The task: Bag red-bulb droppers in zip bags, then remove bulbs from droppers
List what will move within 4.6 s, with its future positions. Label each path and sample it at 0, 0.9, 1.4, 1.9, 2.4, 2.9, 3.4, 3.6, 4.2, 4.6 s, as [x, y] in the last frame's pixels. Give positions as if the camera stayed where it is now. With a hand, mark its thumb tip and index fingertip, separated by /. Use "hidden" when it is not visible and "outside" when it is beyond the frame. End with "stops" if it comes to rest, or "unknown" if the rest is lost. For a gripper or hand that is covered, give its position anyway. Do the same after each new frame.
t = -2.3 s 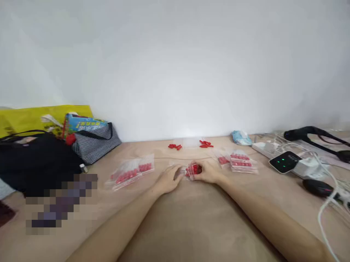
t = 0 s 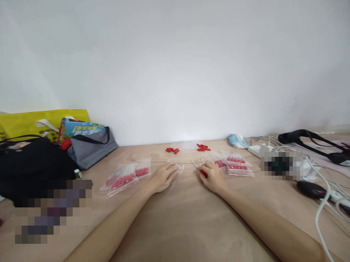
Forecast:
clear zip bag: [173, 172] [158, 174] stops
clear zip bag: [121, 181] [121, 174] [130, 176] [161, 165] [179, 174] [181, 172] [181, 173] [180, 172] [181, 172] [181, 175]
left hand: [176, 174]/[180, 170] [150, 178]/[152, 163] [124, 178]/[127, 177] [166, 162]/[167, 162] [183, 186]/[185, 173] [181, 182]/[184, 184] [181, 184]/[181, 185] [181, 183]/[181, 184] [183, 180]/[186, 185] [174, 171]/[175, 176]
right hand: [200, 173]/[197, 171] [193, 175]/[195, 175] [197, 176]/[196, 177] [197, 176]/[196, 177] [194, 179]/[190, 177] [191, 178]/[193, 181] [189, 181]/[189, 182] [186, 181]/[186, 183] [186, 180]/[186, 184] [189, 184]/[187, 187]

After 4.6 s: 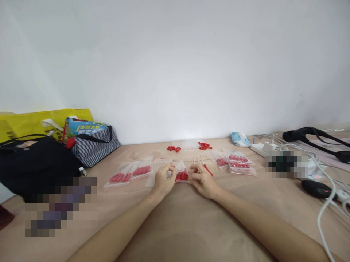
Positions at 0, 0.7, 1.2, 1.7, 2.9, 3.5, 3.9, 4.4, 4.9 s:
clear zip bag: [182, 173] [180, 175] [192, 196] [191, 197] [191, 196] stops
bunch of red-bulb droppers: hidden hidden hidden hidden [198, 192] [200, 187] [212, 176] [220, 160] [213, 167]
left hand: [175, 169]/[176, 174] [167, 173]/[169, 164] [184, 201]/[189, 181] [184, 201]/[188, 187] [184, 199]/[188, 190] stops
right hand: [190, 182]/[188, 184] [191, 183]/[192, 175] [202, 200]/[195, 188] [197, 203]/[191, 195] [194, 202]/[193, 197] [201, 196]/[196, 185] [216, 177]/[214, 174] [217, 160]/[217, 160] [209, 167]/[209, 163]

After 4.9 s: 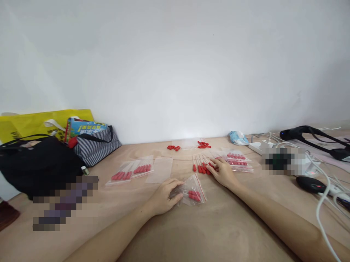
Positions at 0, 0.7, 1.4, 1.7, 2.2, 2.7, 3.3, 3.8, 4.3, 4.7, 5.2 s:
clear zip bag: [191, 191] [191, 192] [191, 193] [192, 195] [192, 195] [188, 197] [159, 167] [158, 170] stops
clear zip bag: [122, 173] [122, 173] [122, 173] [122, 173] [122, 173] [122, 173] [122, 173] [119, 175] [122, 175] [156, 162] [182, 178]
bunch of red-bulb droppers: [194, 194] [194, 194] [194, 191] [200, 188] [212, 175] [220, 158] [203, 160] hidden hidden hidden [212, 166]
left hand: [182, 196]/[186, 186] [183, 196]/[188, 184] [183, 198]/[187, 183] [183, 201]/[188, 185] [183, 201]/[187, 183] [179, 189]/[179, 180] [154, 166]/[151, 166] [140, 165]/[130, 162] [123, 169]/[119, 160] [154, 164]/[156, 158] [181, 186]/[180, 178]
right hand: [208, 165]/[208, 161] [197, 206]/[198, 197] [196, 197]/[200, 193] [199, 200]/[203, 192] [215, 184]/[212, 178] [219, 159]/[218, 159] [196, 164]/[193, 164] [192, 171]/[193, 170] [197, 178]/[194, 172] [200, 170]/[197, 170] [191, 194]/[191, 183]

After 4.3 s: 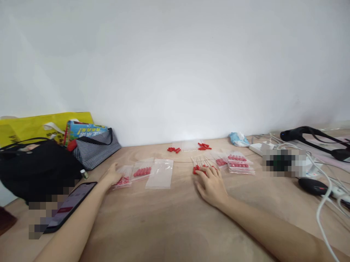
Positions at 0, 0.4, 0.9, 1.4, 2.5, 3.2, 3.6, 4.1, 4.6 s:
clear zip bag: [122, 178] [157, 165] [183, 181] [185, 181] [184, 179] [185, 178] [185, 178] [185, 182] [191, 191]
left hand: [123, 172]/[119, 163] [154, 166]/[157, 161] [183, 189]/[181, 181] [183, 194]/[182, 193] [182, 189]/[181, 193] [184, 186]/[186, 190] [184, 187]/[186, 193] [178, 181]/[179, 184] [173, 177]/[173, 170]
right hand: [198, 181]/[195, 175] [201, 172]/[198, 172] [192, 197]/[192, 186] [192, 194]/[194, 188] [191, 190]/[190, 191] [191, 186]/[187, 190] [188, 187]/[187, 192] [193, 192]/[191, 196] [206, 190]/[203, 191]

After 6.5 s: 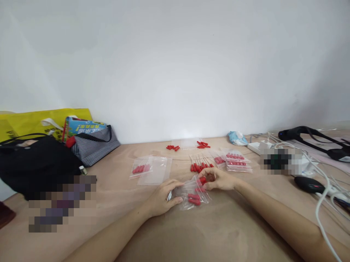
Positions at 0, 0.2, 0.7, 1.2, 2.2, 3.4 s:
bunch of red-bulb droppers: [201, 180] [202, 183] [211, 173] [222, 153] [207, 166] [206, 165]
left hand: [182, 200]/[186, 187] [182, 199]/[186, 187] [182, 199]/[185, 187] [182, 199]/[185, 188] [182, 197]/[185, 188] [184, 206]/[191, 193]
right hand: [204, 191]/[201, 181] [202, 199]/[199, 183] [214, 180]/[209, 173] [222, 155]/[221, 153] [203, 172]/[202, 171] [201, 203]/[202, 196]

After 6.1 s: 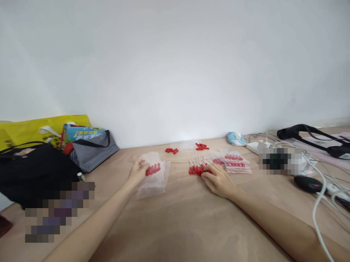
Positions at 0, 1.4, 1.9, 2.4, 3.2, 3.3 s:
clear zip bag: hidden [176, 182] [176, 182] [177, 182] [178, 187] [179, 190]
right hand: [204, 177]/[202, 178] [190, 188]/[190, 192] [189, 191]/[190, 193] [187, 192]/[185, 194] [182, 202]/[182, 207] [183, 207]/[182, 209]

